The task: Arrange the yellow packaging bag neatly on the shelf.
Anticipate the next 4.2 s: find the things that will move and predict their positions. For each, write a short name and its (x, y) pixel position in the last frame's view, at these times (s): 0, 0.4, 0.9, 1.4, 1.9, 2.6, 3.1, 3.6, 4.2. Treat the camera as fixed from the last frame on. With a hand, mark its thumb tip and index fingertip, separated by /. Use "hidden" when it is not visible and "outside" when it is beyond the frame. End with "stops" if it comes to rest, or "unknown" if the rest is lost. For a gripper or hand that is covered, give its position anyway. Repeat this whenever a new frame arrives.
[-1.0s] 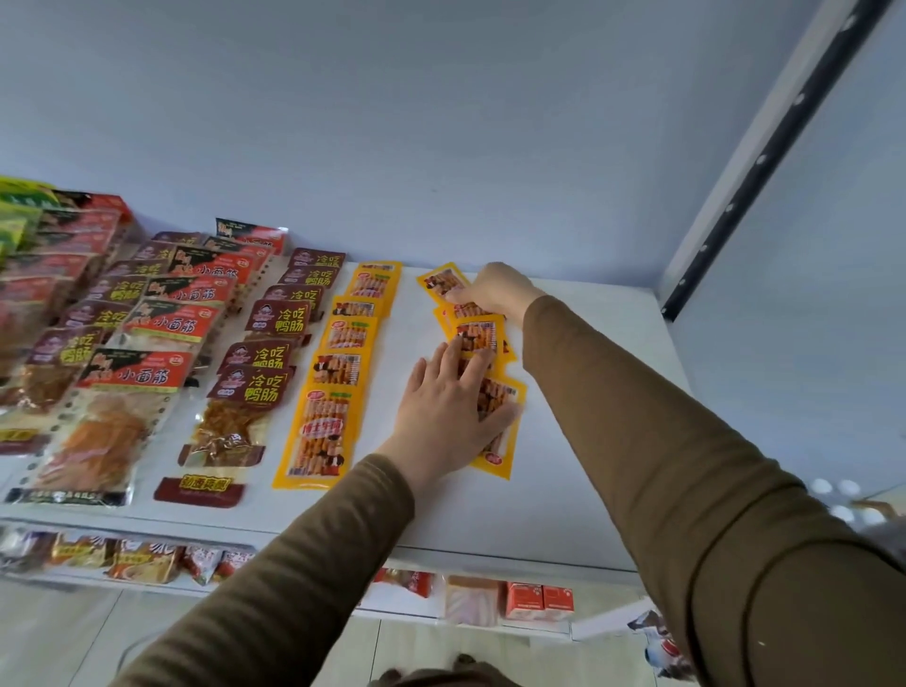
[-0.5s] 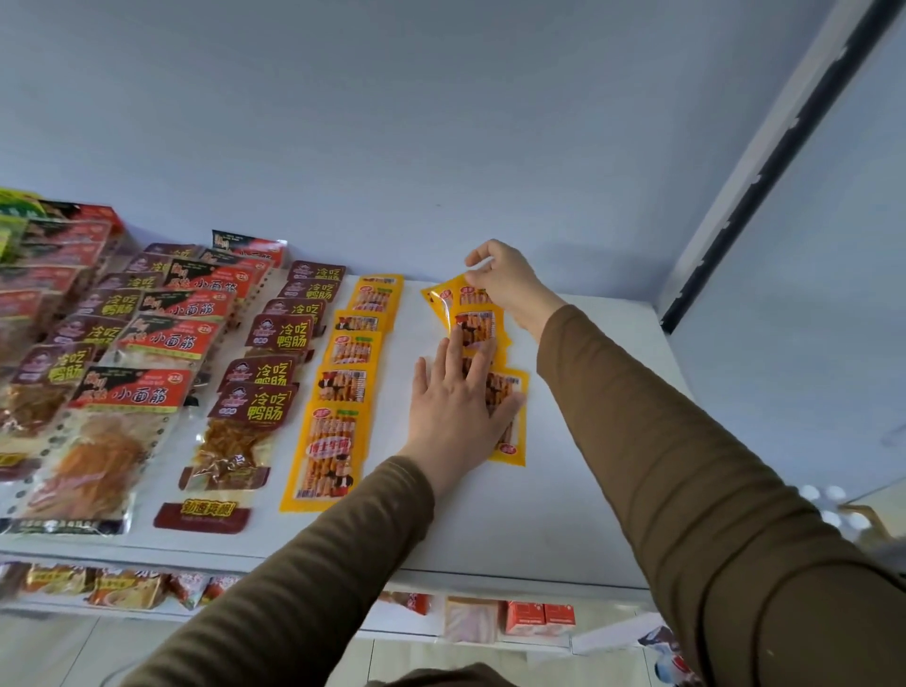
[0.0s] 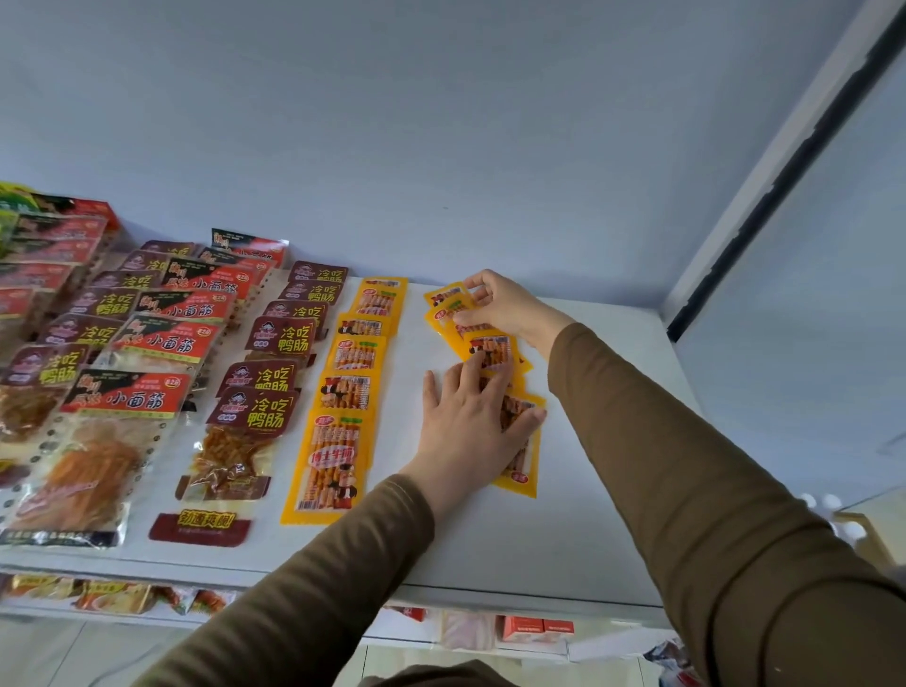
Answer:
yellow snack packet: (515, 445) (510, 448) (510, 448) (510, 448) (472, 446) (464, 477) (464, 480) (444, 466) (457, 429)
yellow snack packet: hidden (488, 400) (485, 406) (480, 404) (428, 433) (434, 415) (433, 419) (442, 399) hidden
yellow snack packet: (491, 354) (493, 358) (485, 361) (487, 361) (450, 362) (448, 371) (456, 364) (456, 364) (459, 354)
yellow snack packet: (474, 327) (476, 329) (473, 331) (471, 333) (443, 330) (444, 338) (452, 331) stops
yellow snack packet: (446, 296) (436, 299) (427, 305) (427, 298) (452, 284) (454, 296) stops
left hand: (540, 401)/(509, 356) (517, 383)/(489, 334) (513, 386)/(486, 341) (504, 387)/(476, 337) (460, 378)/(455, 324) (475, 483)/(472, 419) (457, 453)/(403, 392) (426, 435)/(407, 415) (445, 422)/(429, 370)
right hand: (453, 321)/(463, 291) (453, 300)/(484, 294) (437, 322)/(465, 313) (471, 319)/(463, 305) (466, 320)/(473, 297) (441, 337)/(433, 318) (455, 449)/(479, 399) (437, 445)/(466, 413) (454, 397)/(482, 347)

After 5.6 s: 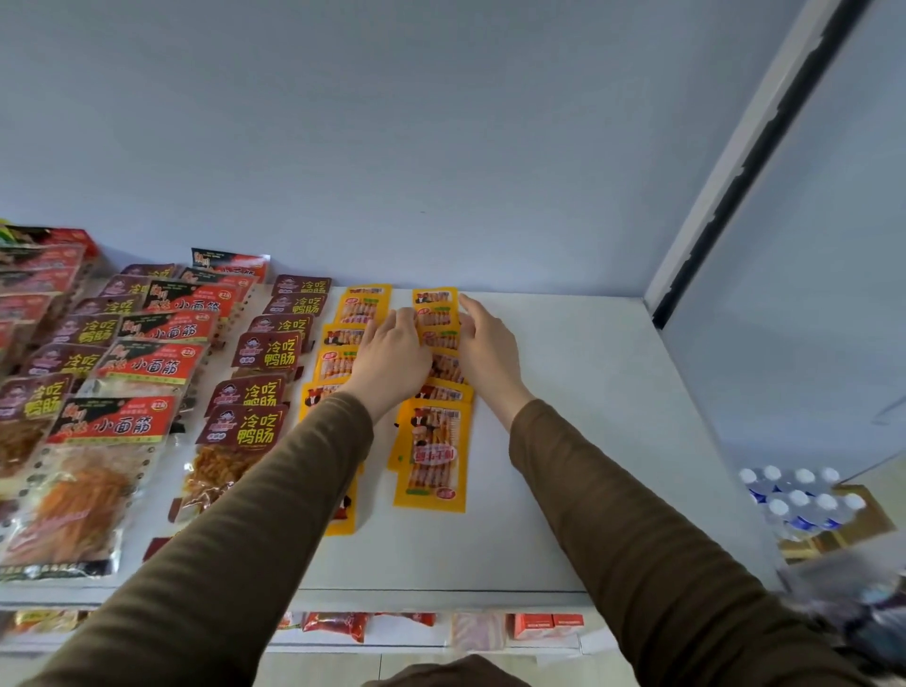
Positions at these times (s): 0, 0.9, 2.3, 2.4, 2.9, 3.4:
yellow snack packet: (433, 453) (436, 457) (443, 471) stops
left hand: (416, 342)/(413, 315) (443, 438)/(395, 355) (418, 401)/(402, 369) (415, 398)/(394, 361) (469, 490)/(457, 417) (466, 489)/(457, 427)
right hand: (465, 313)/(461, 294) (462, 389)/(480, 347) (502, 390)/(481, 364) (509, 391)/(490, 363) (469, 372)/(447, 368) (450, 366)/(428, 366)

